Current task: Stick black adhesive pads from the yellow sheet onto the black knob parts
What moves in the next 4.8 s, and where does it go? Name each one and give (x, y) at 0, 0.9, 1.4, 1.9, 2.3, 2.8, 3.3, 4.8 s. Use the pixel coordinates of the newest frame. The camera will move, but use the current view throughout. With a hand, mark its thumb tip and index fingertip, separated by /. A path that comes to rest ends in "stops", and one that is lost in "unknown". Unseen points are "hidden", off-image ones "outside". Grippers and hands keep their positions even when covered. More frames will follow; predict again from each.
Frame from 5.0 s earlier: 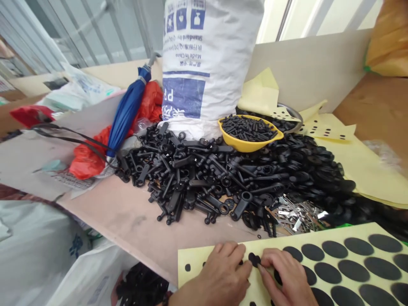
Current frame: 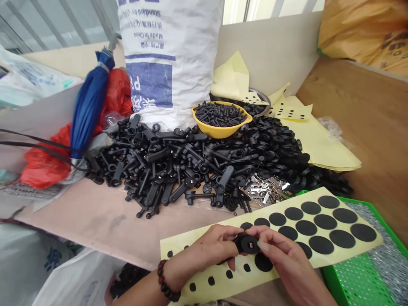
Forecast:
yellow sheet of black pads: (271, 241) (271, 241) (271, 241) (271, 241) (271, 241) (271, 241) (271, 241) (264, 248)
black plastic knob part: (241, 244) (242, 244) (243, 244) (241, 244) (240, 246) (235, 248) (223, 266) hidden
round black adhesive pad: (249, 245) (249, 244) (248, 244) (248, 245) (247, 247) (241, 247) (231, 249) hidden
round black adhesive pad: (247, 227) (247, 227) (247, 227) (247, 227) (247, 227) (247, 227) (247, 227) (242, 239)
left hand: (245, 255)/(260, 249) (244, 250)/(260, 252) (247, 253)/(260, 248) (249, 247)/(253, 245) (249, 247)/(247, 243) (246, 256)/(245, 246) (235, 248)/(235, 242) (241, 256)/(239, 241)
right hand: (257, 240)/(264, 253) (255, 240)/(262, 253) (255, 240)/(263, 254) (254, 241)/(262, 254) (257, 245)/(255, 254) (249, 246)/(237, 234) (239, 253)/(225, 238) (252, 237)/(247, 238)

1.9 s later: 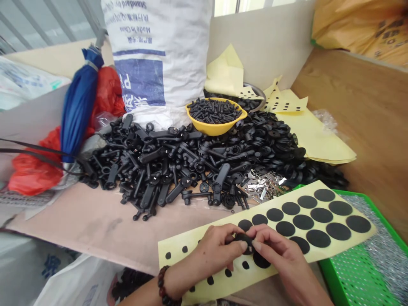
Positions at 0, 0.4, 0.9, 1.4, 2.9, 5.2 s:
yellow sheet of black pads: (268, 236) (268, 236) (268, 236) (268, 236) (262, 246) (264, 245)
black plastic knob part: (239, 243) (238, 245) (233, 248) (221, 267) hidden hidden
black plastic knob part: (175, 191) (175, 191) (175, 191) (175, 191) (175, 191) (209, 234)
round black adhesive pad: (245, 244) (245, 246) (238, 246) (229, 249) hidden hidden
round black adhesive pad: (245, 225) (245, 225) (245, 225) (245, 225) (240, 236) (254, 243)
left hand: (247, 246)/(250, 244) (246, 245)/(245, 242) (243, 255)/(243, 245) (232, 248)/(233, 242) (239, 254)/(237, 239) (210, 230)/(215, 219)
right hand: (251, 239)/(259, 252) (255, 243)/(253, 252) (247, 246)/(234, 234) (237, 253)/(223, 238) (250, 235)/(245, 236) (258, 237)/(264, 249)

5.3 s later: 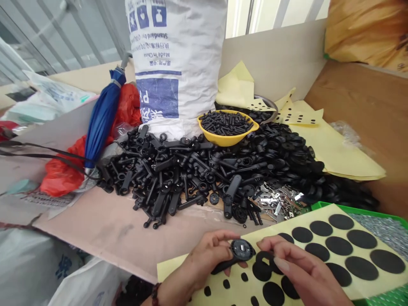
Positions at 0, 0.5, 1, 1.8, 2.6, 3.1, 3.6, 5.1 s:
yellow sheet of black pads: (280, 268) (280, 268) (280, 268) (280, 268) (280, 268) (280, 268) (274, 273) (283, 266)
black plastic knob part: (235, 254) (250, 260) (251, 260) (251, 261) (248, 257) (248, 271) hidden hidden
round black adhesive pad: (265, 262) (261, 262) (260, 261) (260, 264) (257, 261) (255, 268) hidden hidden
left hand: (237, 253)/(241, 242) (246, 256)/(255, 250) (246, 257)/(258, 255) (251, 260)/(257, 251) (258, 258)/(253, 249) (260, 279)/(265, 263) (158, 288)/(167, 271) (256, 296)/(252, 284)
right hand: (273, 255)/(280, 271) (269, 255)/(277, 270) (267, 255)/(276, 270) (266, 255)/(273, 269) (268, 256)/(265, 262) (265, 270)/(252, 255) (282, 287)/(275, 276) (270, 278)/(270, 288)

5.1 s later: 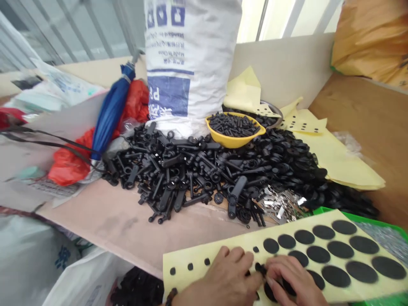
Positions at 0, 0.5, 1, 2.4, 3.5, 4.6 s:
black plastic knob part: hidden hidden (227, 230) (253, 256) (253, 260) (254, 260)
round black adhesive pad: (261, 269) hidden hidden (262, 258) stops
left hand: (257, 290)/(254, 280) (195, 203)/(201, 199) (224, 239)/(228, 227) (251, 262)/(262, 254) (252, 251)/(263, 255) (253, 257)/(266, 260)

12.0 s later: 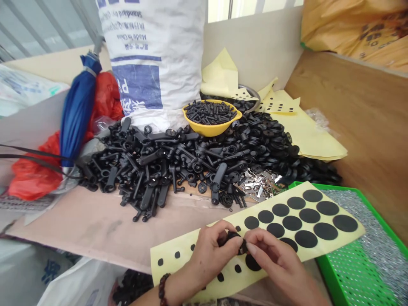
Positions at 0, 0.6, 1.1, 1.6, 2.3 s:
left hand: (239, 239)/(236, 242) (236, 236)/(237, 233) (188, 286)/(196, 270) (253, 285)/(250, 268) (253, 282)/(250, 270)
right hand: (247, 242)/(246, 249) (240, 243)/(224, 225) (267, 257)/(259, 253) (265, 257)/(257, 255) (261, 261)/(261, 272)

